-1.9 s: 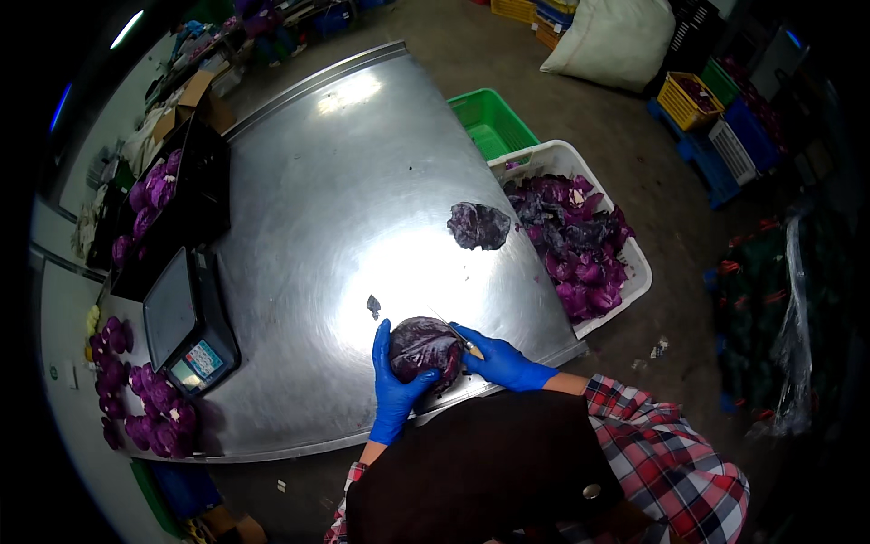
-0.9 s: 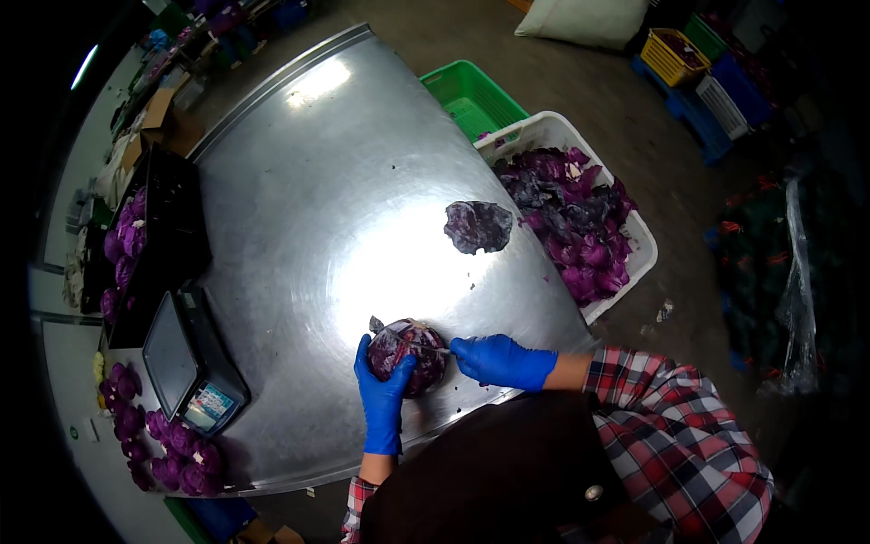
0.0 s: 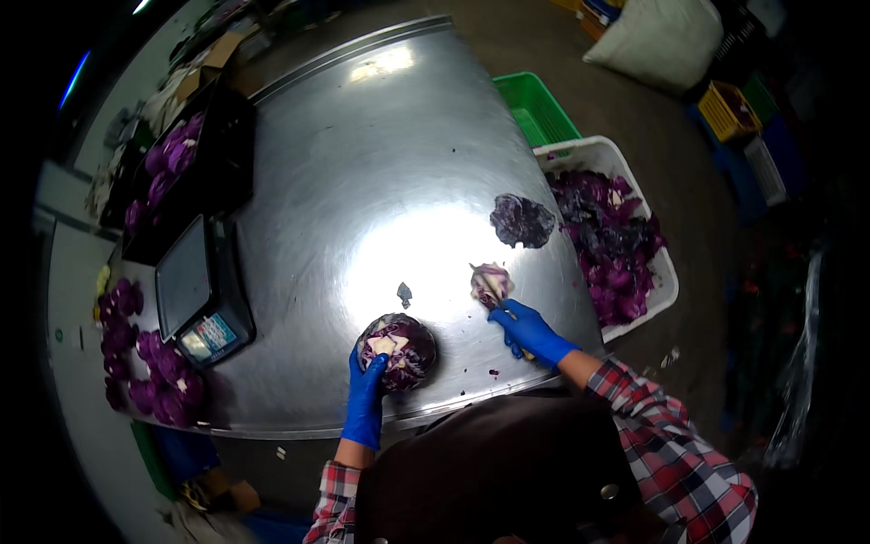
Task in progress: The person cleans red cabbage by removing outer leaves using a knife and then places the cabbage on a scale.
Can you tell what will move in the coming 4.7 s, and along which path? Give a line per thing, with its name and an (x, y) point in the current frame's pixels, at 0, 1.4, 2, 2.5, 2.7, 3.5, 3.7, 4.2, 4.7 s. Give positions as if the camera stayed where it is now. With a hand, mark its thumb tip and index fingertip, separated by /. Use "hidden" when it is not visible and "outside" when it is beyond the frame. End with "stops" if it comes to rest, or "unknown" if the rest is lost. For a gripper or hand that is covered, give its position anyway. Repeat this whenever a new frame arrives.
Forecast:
red cabbage head: (397, 352) (434, 324) (439, 317) (429, 337) (429, 344) (438, 326) (456, 322) (448, 317) (448, 322)
knife with wooden handle: (503, 307) (494, 244) (458, 281) (478, 297) (422, 328) (468, 315) (479, 272) (454, 284) (482, 260)
left hand: (387, 354)/(364, 331) (436, 323)/(404, 287) (446, 327)/(400, 292) (430, 357)/(387, 310) (434, 364)/(391, 307) (458, 341)/(406, 298) (470, 344)/(418, 292) (463, 334)/(414, 294) (461, 339)/(410, 300)
right hand: (491, 317)/(488, 313) (485, 256)/(493, 247) (462, 291)/(462, 288) (461, 309)/(469, 250) (437, 345)/(423, 298) (459, 318)/(457, 285) (478, 279)/(483, 294) (465, 299)/(457, 276) (475, 262)/(482, 261)

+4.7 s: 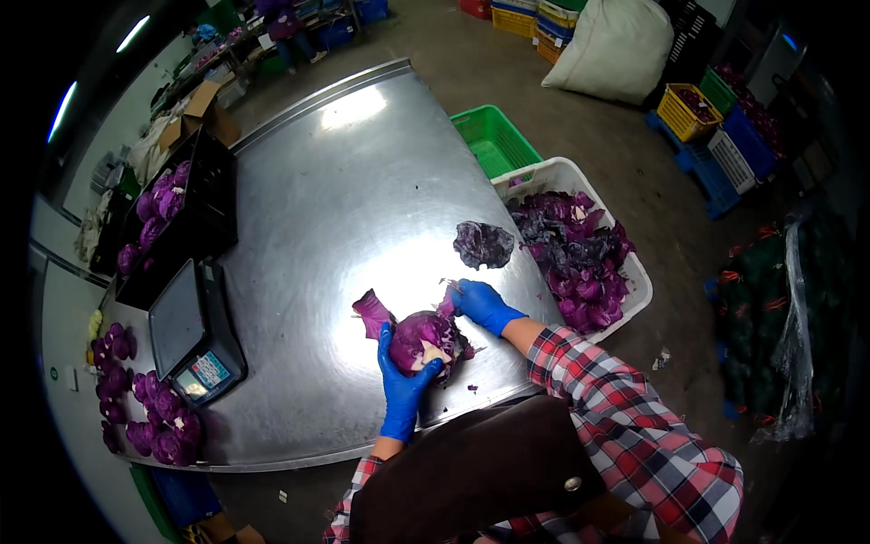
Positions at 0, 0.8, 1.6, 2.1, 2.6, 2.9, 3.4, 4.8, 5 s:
red cabbage head: (424, 345) (426, 351) (422, 357) (444, 357) (437, 328) (440, 321) (437, 323) (438, 308) (446, 304)
knife with wooden handle: (453, 287) hidden (445, 282) (483, 325) (437, 279) (448, 282) (465, 286) (474, 301) (502, 273)
purple cabbage leaf: hidden hidden (427, 291) (401, 269) stops
left hand: (437, 359)/(388, 328) (442, 358)/(391, 323) (437, 365)/(380, 341) (446, 370)/(410, 328) (458, 348)/(399, 311) (465, 339)/(403, 302) (453, 343)/(397, 300) (444, 331)/(405, 281) (451, 331)/(410, 279)
right hand: (446, 289)/(453, 289) (447, 341)/(442, 309) (441, 300)/(451, 283) (473, 323)/(470, 324) (446, 294)/(440, 279) (461, 318)/(468, 286) (466, 299)/(466, 292) (483, 308)/(494, 309) (506, 270)/(509, 286)

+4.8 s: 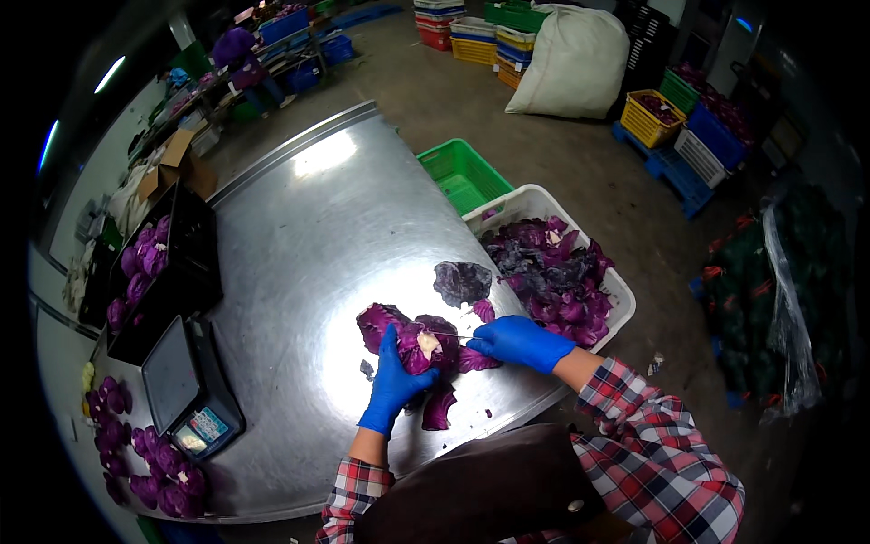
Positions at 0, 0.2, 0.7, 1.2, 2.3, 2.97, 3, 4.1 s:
red cabbage head: (427, 347) (434, 343) (435, 344) (436, 347) (385, 407) (407, 371) (408, 371) (446, 381)
knife with wooden handle: (461, 337) (485, 307) (469, 333) (449, 310) (456, 312) (407, 363) (408, 363) hidden
large purple cabbage leaf: hidden hidden hidden hidden (402, 338) (442, 307) stops
left hand: (434, 369)/(391, 324) (442, 368)/(396, 322) (446, 365)/(396, 320) (438, 373)/(406, 317) (364, 407)/(370, 395) (430, 376)/(369, 350) (429, 374)/(369, 349) (474, 406)/(402, 368)
right hand: (470, 343)/(481, 343) (489, 304)/(494, 318) (479, 342)/(491, 343) (447, 336)/(446, 299) (445, 324)/(448, 299) (428, 369)/(418, 334) (426, 370)/(417, 335) (453, 380)/(457, 336)

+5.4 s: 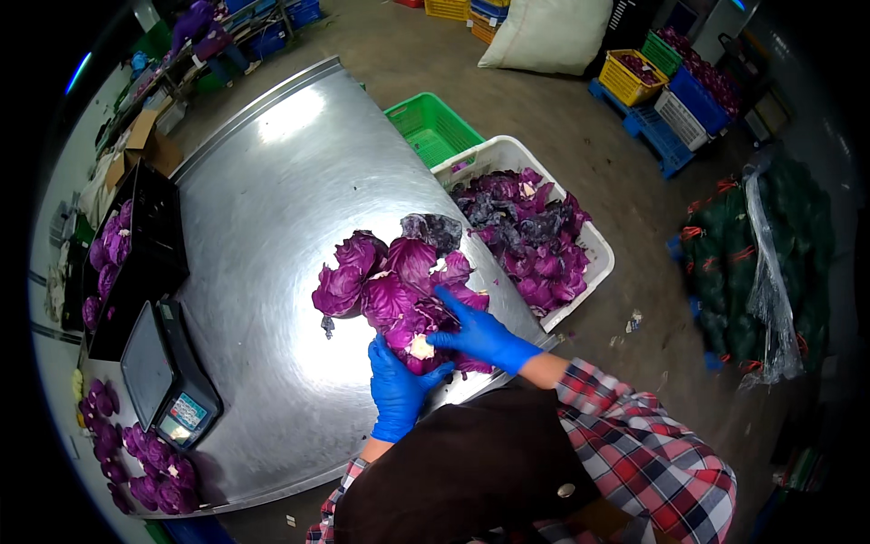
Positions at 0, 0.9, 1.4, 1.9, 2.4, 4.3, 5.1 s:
red cabbage head: (419, 344) (410, 358) (402, 347) (391, 366) (403, 373) (355, 373) (388, 408)
knife with wooden handle: hidden hidden hidden hidden hidden (418, 342) (374, 402)
left hand: (448, 365)/(383, 329) (431, 379)/(373, 335) (427, 370)/(354, 330) (407, 370)/(350, 348) (427, 395)/(361, 354) (356, 382)/(350, 351) (399, 393)/(406, 371)
right hand: (434, 332)/(439, 291) (412, 341)/(413, 303) (402, 321)/(410, 315) (415, 312)/(420, 294) (400, 357)/(395, 327) (394, 345)/(391, 348) (403, 395)/(370, 377)

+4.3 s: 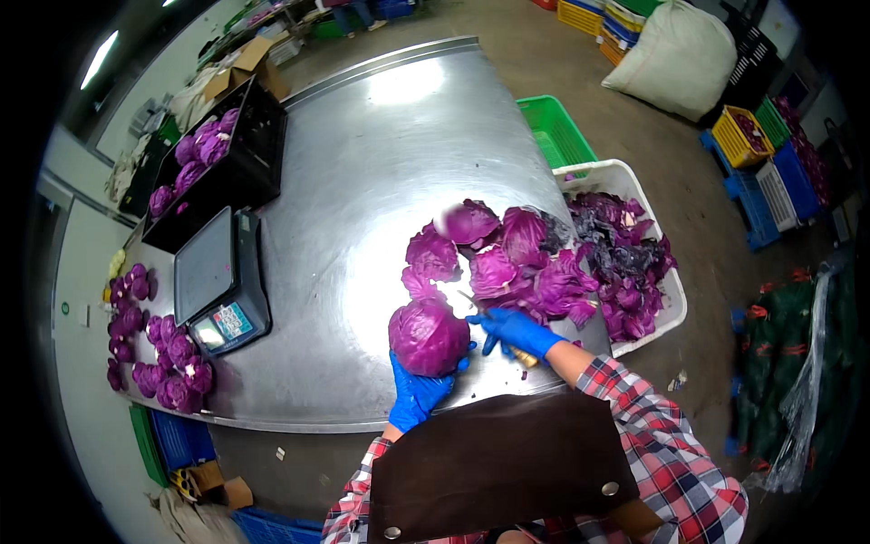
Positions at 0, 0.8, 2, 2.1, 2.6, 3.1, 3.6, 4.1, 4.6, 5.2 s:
red cabbage head: (428, 337) (450, 380) (487, 327) (482, 323) (434, 334) (388, 365) (213, 267) stops
knife with wooden handle: (495, 328) (445, 369) (525, 305) (515, 308) (493, 311) (431, 342) (429, 349) (431, 350) (429, 352) (425, 364)
left hand: (431, 346)/(431, 315) (468, 369)/(480, 351) (443, 338)/(483, 346) (447, 356)/(451, 337) (384, 338)/(414, 317) (389, 373)/(346, 339) (224, 261)/(192, 265) (266, 325)/(232, 320) (339, 377)/(320, 363) (339, 376)/(323, 360)
right hand: (472, 323)/(466, 325) (475, 372)/(451, 345) (518, 287)/(497, 296) (509, 279)/(487, 297) (473, 313)/(466, 308) (412, 330)/(422, 347) (421, 351)/(415, 361) (426, 356)/(419, 365) (429, 362)/(424, 371) (417, 360)/(413, 372)

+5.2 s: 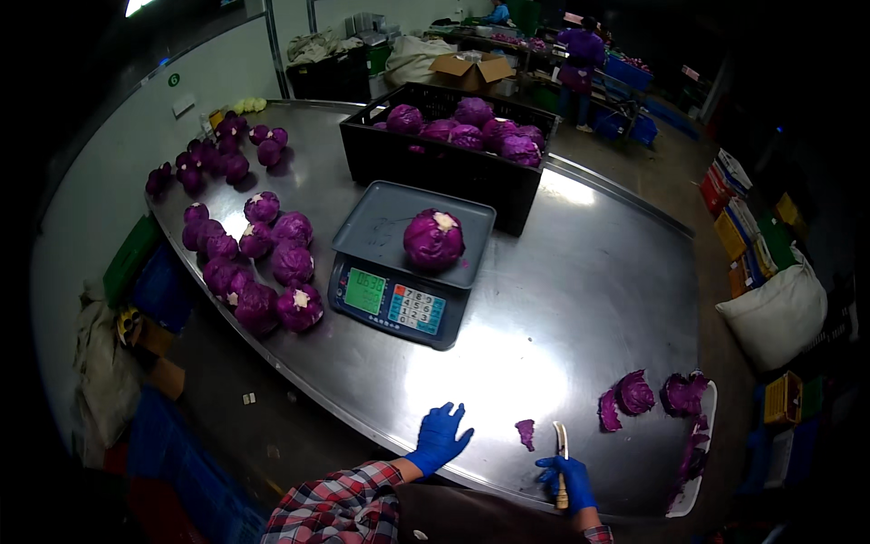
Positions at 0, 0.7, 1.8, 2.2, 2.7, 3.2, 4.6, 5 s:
red cabbage head: (434, 239) (456, 241) (241, 206) (233, 198) (213, 185) (213, 185) (213, 185) hidden
knife with wooden handle: (561, 462) (590, 463) (376, 344) (370, 331) (363, 326) (348, 298) (297, 189) (243, 150)
red cabbage head: hidden hidden (274, 214) (274, 214) (274, 214) (274, 214) (282, 155) (268, 141)
red cabbage head: (257, 239) (257, 239) (257, 239) (257, 239) (257, 239) (257, 239) (249, 169) hidden
red cabbage head: (292, 230) (292, 230) (292, 230) (292, 230) (292, 230) (292, 230) (300, 155) (295, 162)
red cabbage head: (292, 262) (292, 262) (292, 262) (292, 262) (292, 262) (292, 262) (266, 169) hidden
red cabbage head: (299, 306) (299, 306) (299, 306) (299, 306) (299, 306) (298, 292) (249, 193) hidden
red cabbage head: (257, 309) (257, 309) (257, 309) (257, 309) (257, 309) (257, 309) (231, 200) hidden
left hand: (470, 427)/(462, 404) (480, 260)/(458, 206) (231, 196)/(250, 198) (227, 195)/(242, 202) (282, 274)/(295, 283) (299, 394)/(318, 390) (245, 241)/(255, 231) (209, 190)/(209, 188)
right hand: (558, 456)/(543, 462) (591, 456)/(584, 466) (362, 352)/(373, 346) (358, 332)/(365, 329) (356, 326)/(361, 323) (338, 297)/(346, 294) (287, 185)/(300, 182) (238, 150)/(241, 146)

